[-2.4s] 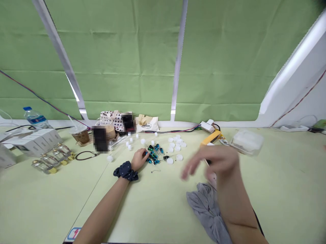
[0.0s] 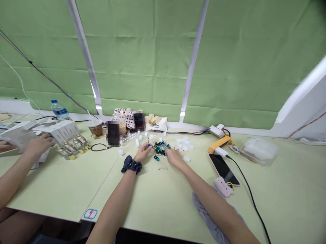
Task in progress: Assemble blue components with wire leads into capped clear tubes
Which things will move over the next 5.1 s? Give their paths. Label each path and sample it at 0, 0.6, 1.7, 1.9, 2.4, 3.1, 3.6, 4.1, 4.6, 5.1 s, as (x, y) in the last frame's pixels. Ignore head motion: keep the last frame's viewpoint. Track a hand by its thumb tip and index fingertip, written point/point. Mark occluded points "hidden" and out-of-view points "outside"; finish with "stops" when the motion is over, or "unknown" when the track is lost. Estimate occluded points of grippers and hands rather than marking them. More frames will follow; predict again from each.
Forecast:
blue component with wire lead: (149, 146) (150, 147) (158, 150) (159, 152) stops
left hand: (152, 147)/(153, 147) (152, 146)/(154, 145) (160, 153)/(157, 150) (163, 155)/(158, 152) (161, 153)/(158, 151) (164, 156)/(160, 153) (164, 156)/(159, 153) (164, 155)/(160, 153) (162, 152)/(158, 150) (164, 154)/(160, 151)
right hand: (172, 156)/(167, 155) (171, 156)/(168, 157) (162, 152)/(162, 152) (162, 152)/(163, 155) (163, 152)/(161, 154) (164, 154)/(163, 153) (164, 154)/(164, 155) (164, 154)/(162, 154) (168, 151)/(169, 151) (164, 152)/(163, 151)

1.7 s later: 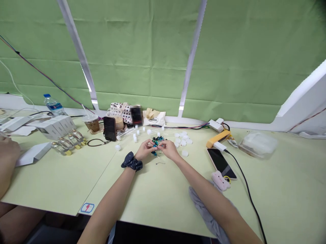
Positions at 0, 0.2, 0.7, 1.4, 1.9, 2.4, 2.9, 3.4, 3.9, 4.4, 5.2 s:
left hand: (157, 149)/(154, 146) (160, 151)/(155, 148) (158, 148)/(155, 147) (161, 151)/(158, 148) (161, 152)/(157, 148) (161, 151)/(157, 148) (159, 148)/(155, 146) (161, 150)/(157, 147) (160, 150)/(157, 147) (161, 151)/(157, 148) (153, 144)/(150, 143)
right hand: (159, 147)/(159, 148) (159, 147)/(160, 150) (160, 147)/(158, 150) (162, 149)/(160, 149) (161, 149)/(161, 150) (162, 149)/(160, 149) (165, 146)/(166, 146) (161, 147)/(160, 147) (161, 147)/(160, 148) (163, 149)/(160, 148) (169, 154)/(164, 154)

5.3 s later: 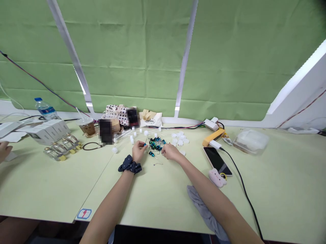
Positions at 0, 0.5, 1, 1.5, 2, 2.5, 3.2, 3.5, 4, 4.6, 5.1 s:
blue component with wire lead: (152, 155) (152, 155) (152, 154) (152, 149) (153, 148) (153, 148) (154, 147) (155, 148) stops
left hand: (148, 145)/(145, 144) (147, 146)/(143, 142) (151, 157)/(156, 155) (153, 149)/(154, 147) (155, 151)/(155, 148) (156, 152)/(152, 149) (155, 151)/(155, 148) (156, 152)/(155, 149) (157, 152)/(155, 150) stops
right hand: (167, 155)/(162, 155) (168, 155)/(166, 157) (164, 152)/(164, 153) (160, 149)/(159, 151) (156, 151)/(157, 154) (156, 151)/(158, 154) (159, 149)/(158, 151) (159, 151)/(160, 151) stops

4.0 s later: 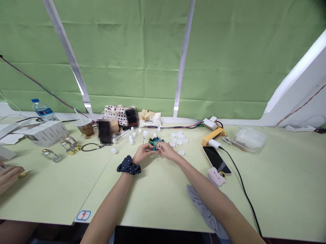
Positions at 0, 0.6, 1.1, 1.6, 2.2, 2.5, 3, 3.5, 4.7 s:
blue component with wire lead: (155, 148) (155, 149) (155, 149) (154, 150) (154, 151) (154, 151) (138, 149) hidden (138, 149)
left hand: (156, 152)/(154, 150) (157, 153)/(155, 151) (157, 154)/(155, 151) (156, 154)/(154, 151) (157, 156)/(155, 153) (157, 155)/(154, 152) (142, 151)/(139, 148) (142, 144)/(134, 139) (150, 142)/(152, 140)
right hand: (158, 149)/(157, 151) (158, 151)/(158, 150) (159, 151)/(159, 151) (158, 149)/(155, 152) (158, 152)/(157, 151) (157, 152)/(156, 152) (161, 158)/(159, 158) (162, 157)/(161, 156) (158, 145)/(156, 144)

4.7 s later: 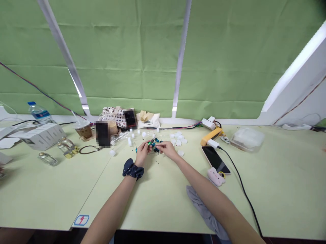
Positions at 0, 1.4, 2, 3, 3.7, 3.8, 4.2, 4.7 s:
green component with wire lead: (150, 144) (156, 146) (155, 144) (154, 145) (155, 146) (155, 147) (155, 148) (156, 149)
left hand: (149, 143)/(151, 141) (155, 147)/(157, 146) (153, 145)/(155, 145) (154, 146)/(155, 146) (153, 147)/(155, 146) (153, 147)/(154, 146) (153, 147)/(154, 149) (153, 148)/(155, 150)

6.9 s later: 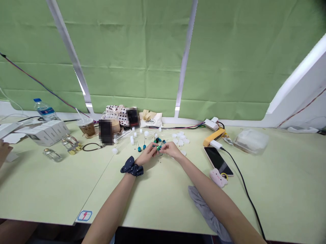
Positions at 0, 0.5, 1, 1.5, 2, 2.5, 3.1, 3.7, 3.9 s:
green component with wire lead: (158, 148) (158, 149) (156, 147) (157, 146) (149, 148) (141, 147) stops
left hand: (157, 147)/(159, 147) (157, 148)/(159, 147) (155, 147)/(157, 145) (157, 149)/(160, 147) (152, 148)/(151, 147) (145, 145)/(142, 138) (161, 148)/(162, 143) (157, 145)/(158, 145) (157, 145)/(158, 145)
right hand: (160, 151)/(162, 151) (158, 151)/(162, 149) (163, 162)/(163, 159) (158, 148)/(159, 145) (161, 143)/(162, 144) (160, 143)/(162, 146) (164, 139)/(163, 137) (161, 144)/(160, 147) (160, 145)/(159, 147)

